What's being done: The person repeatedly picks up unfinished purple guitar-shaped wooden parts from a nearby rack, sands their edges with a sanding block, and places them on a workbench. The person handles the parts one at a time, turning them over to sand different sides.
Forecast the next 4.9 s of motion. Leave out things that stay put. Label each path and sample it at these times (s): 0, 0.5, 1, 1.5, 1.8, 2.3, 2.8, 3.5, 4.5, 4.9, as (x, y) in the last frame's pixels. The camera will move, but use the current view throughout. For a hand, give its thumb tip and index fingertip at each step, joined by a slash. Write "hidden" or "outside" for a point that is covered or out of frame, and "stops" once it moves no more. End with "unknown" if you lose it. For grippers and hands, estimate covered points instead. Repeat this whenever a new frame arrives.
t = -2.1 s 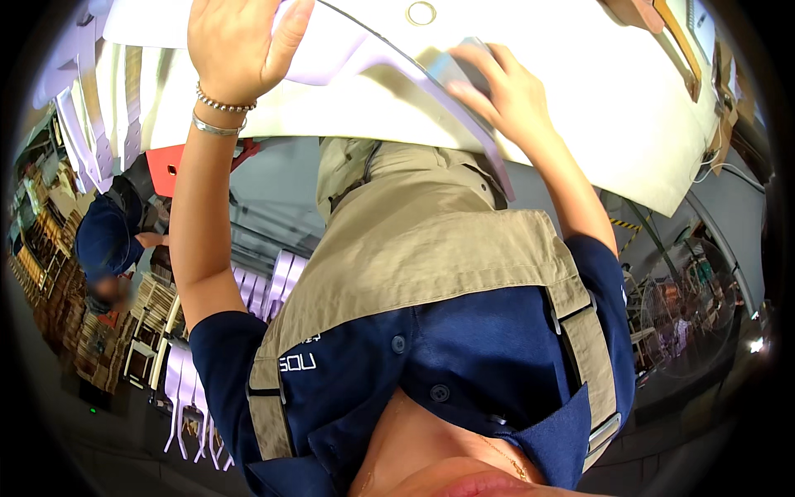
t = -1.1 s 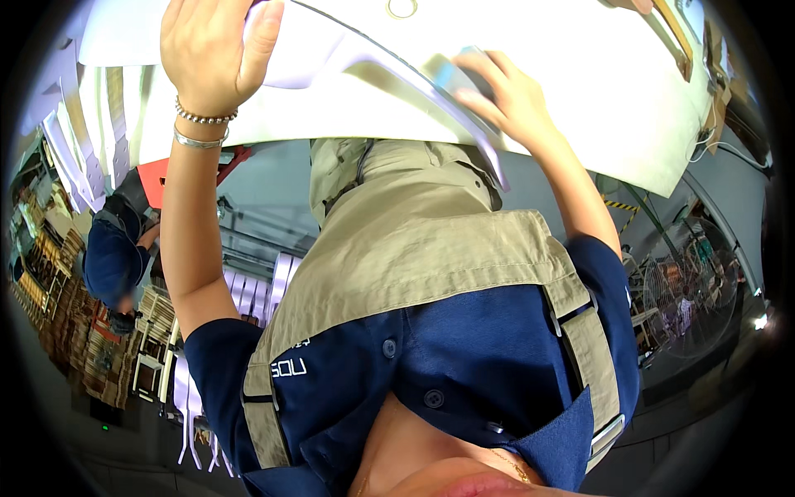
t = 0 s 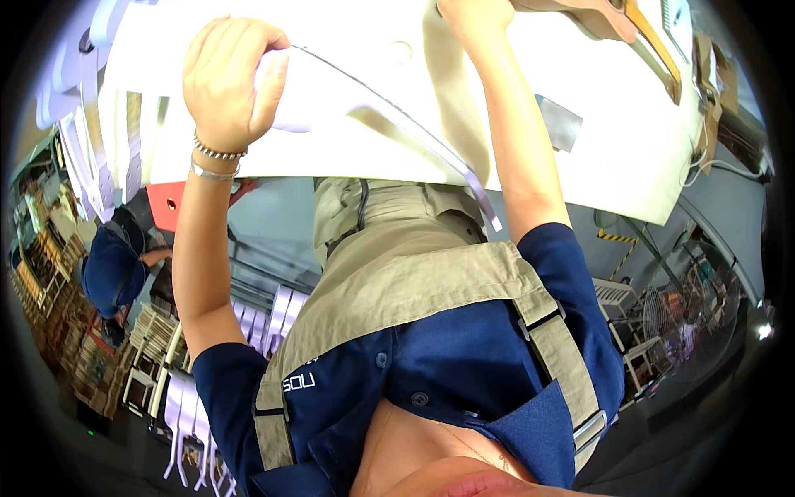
purple ukulele body with neck: (301, 87) (280, 101) (285, 103) (277, 107) (280, 110) (309, 122) (224, 191) (249, 330) (256, 319) (264, 308)
white-handled scraper knife: hidden (459, 31) (406, 58) (413, 68) (422, 74) (442, 49) (458, 30) stops
left hand: (286, 49)/(279, 42) (290, 46)/(278, 41) (296, 50)/(283, 45) (291, 42)/(283, 38) (292, 45)/(276, 40) (324, 73)/(321, 66) (377, 200)/(378, 190) (279, 294)/(275, 293) (264, 320)/(269, 321) (267, 322)/(272, 321)
right hand: outside (423, 37)/(426, 34) (391, 74)/(376, 68) (398, 79)/(383, 72) (404, 82)/(392, 74) (478, 105)/(489, 81) (449, 197)/(445, 182) (275, 274)/(289, 274) (240, 258)/(248, 253) (246, 278)/(253, 267)

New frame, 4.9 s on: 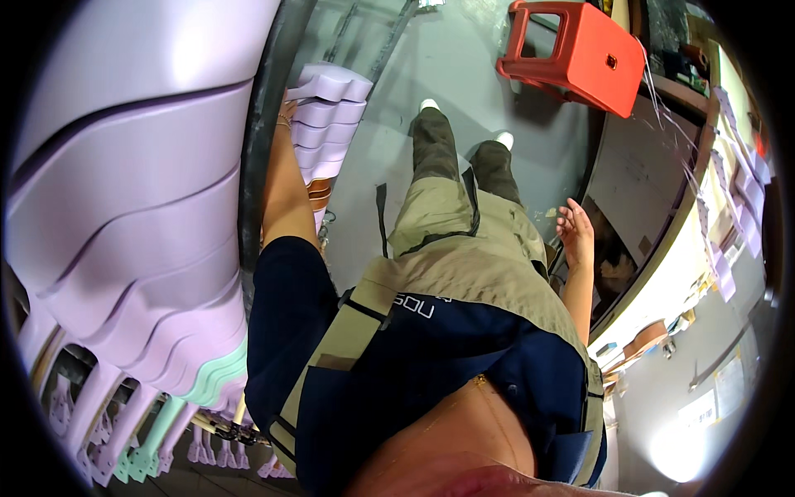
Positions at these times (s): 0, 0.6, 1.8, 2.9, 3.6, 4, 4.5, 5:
small thin tape roll: (644, 315) (644, 315) (644, 315) (644, 315) (637, 301) (671, 325) (682, 345) (681, 348)
purple ukulele body with neck: hidden hidden (741, 204) (669, 325) (676, 326) (679, 348) (684, 352) (679, 362)
left hand: (280, 84)/(277, 89) (389, 91)/(388, 94) (731, 170)/(729, 174) (705, 326)/(709, 312) (711, 287)/(711, 276) (697, 311)/(708, 309) (679, 337)/(683, 333) (682, 340)/(684, 336)
right hand: (576, 208)/(568, 200) (531, 234)/(535, 227) (593, 266)/(590, 263) (642, 321)/(643, 297) (635, 301)/(634, 303) (666, 327)/(667, 325) (675, 338)/(678, 339) (682, 342)/(685, 339)

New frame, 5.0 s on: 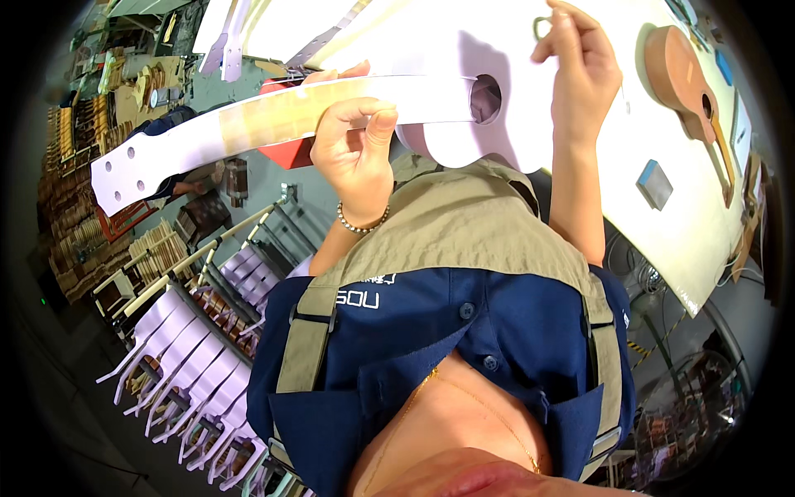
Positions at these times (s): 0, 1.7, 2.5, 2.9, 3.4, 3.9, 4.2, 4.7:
small thin tape roll: (544, 29) (623, 124) stops
purple ukulele body with neck: (460, 99) (416, 88) (420, 82) (409, 71) (451, 74) (450, 73) (468, 69) (477, 53)
left hand: (394, 105)/(382, 102) (311, 90)/(242, 110) (280, 81)/(263, 65) (269, 79)/(277, 56) (305, 63)/(278, 37) (357, 92)/outside (397, 106)/outside (481, 59)/outside
right hand: (535, 24)/(535, 10) (602, 113)/(615, 110) (569, 114)/(538, 99) (580, 110)/(545, 89) (598, 127)/(553, 101) (539, 119)/(555, 91) (520, 126)/(528, 102) (510, 125)/(517, 109)

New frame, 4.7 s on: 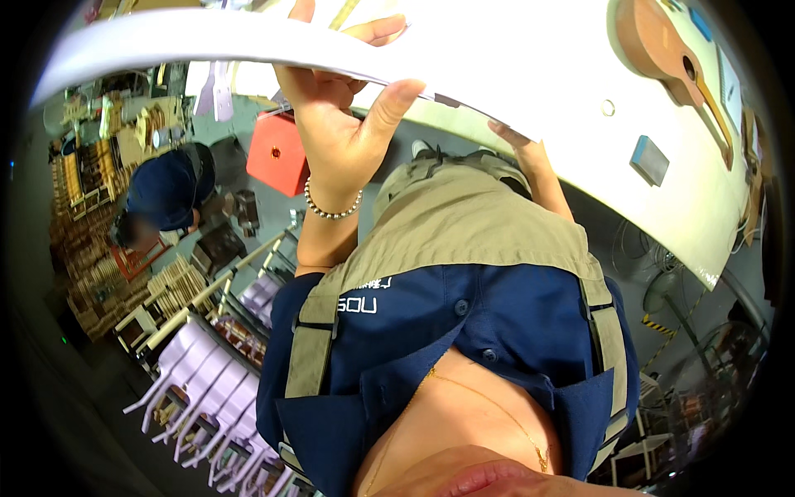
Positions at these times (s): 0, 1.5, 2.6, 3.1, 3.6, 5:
purple ukulele body with neck: (441, 62) (405, 60) (366, 103) (349, 103) (376, 105) (560, 71)
left hand: (418, 74)/outside (277, 68)/(267, 56) (289, 138)/(301, 121) (260, 145)/(272, 126) (266, 107)/(265, 98) (611, 37)/(596, 13)
right hand: (495, 126)/(499, 109) (524, 130)/(562, 91) (522, 103)/(506, 73) (546, 98)/(517, 80) (485, 115)/(493, 84) (574, 101)/(599, 61)

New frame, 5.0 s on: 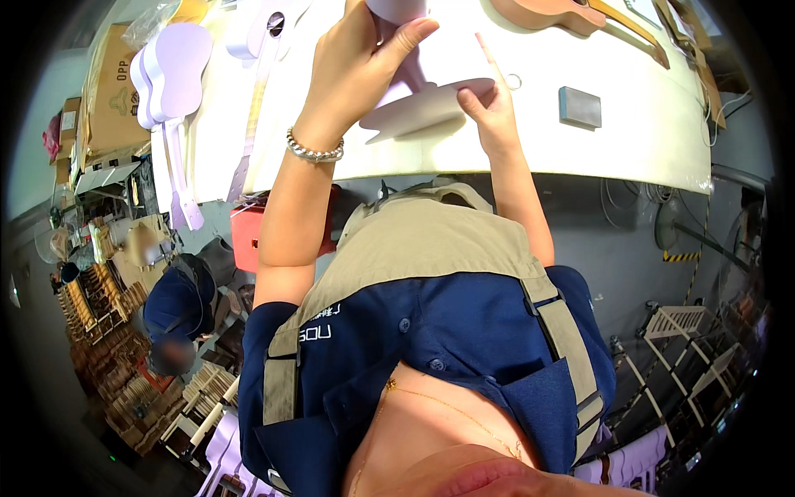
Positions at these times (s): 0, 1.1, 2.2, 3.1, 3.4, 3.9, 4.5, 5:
purple ukulele body with neck: (416, 81) (296, 154) (330, 143) (356, 118) (364, 123) (347, 130) (239, 188) (234, 199)
left hand: (423, 24)/(407, 10) (220, 185)/(228, 169) (239, 180)/(254, 149) (226, 174)/(241, 132) (212, 174)/(225, 132) (202, 185)/(231, 143) (189, 155)/(189, 139) (185, 158)/(174, 154)
right hand: (446, 98)/(464, 45) (454, 109)/(419, 96) (460, 142)/(458, 113) (478, 97)/(450, 94) (478, 98)/(448, 101) (443, 146)/(442, 158) (447, 97)/(406, 122) (441, 103)/(406, 130)

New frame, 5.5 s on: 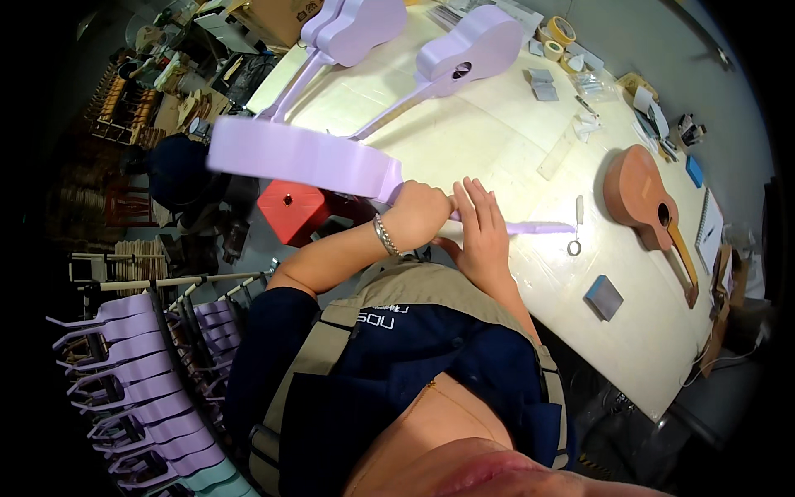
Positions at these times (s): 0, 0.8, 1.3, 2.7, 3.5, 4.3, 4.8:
purple ukulele body with neck: (342, 168) (537, 133) (496, 105) (478, 29) (367, 438) outside outside
purple ukulele body with neck: (453, 65) (453, 62) (454, 72) (471, 35) (316, 457) outside outside
pair of purple ukulele bodies: (342, 35) (342, 35) (342, 35) (304, 30) (388, 265) outside outside
left hand: (444, 218)/(442, 204) (417, 122)/(408, 98) (434, 109)/(433, 123) (306, 72)/(332, 62) (345, 94)/(403, 85) outside outside
right hand: (451, 224)/(458, 199) (474, 217)/(479, 213) (422, 143)/(432, 156) (464, 16)/(470, 3) (387, 471)/(384, 473) outside outside

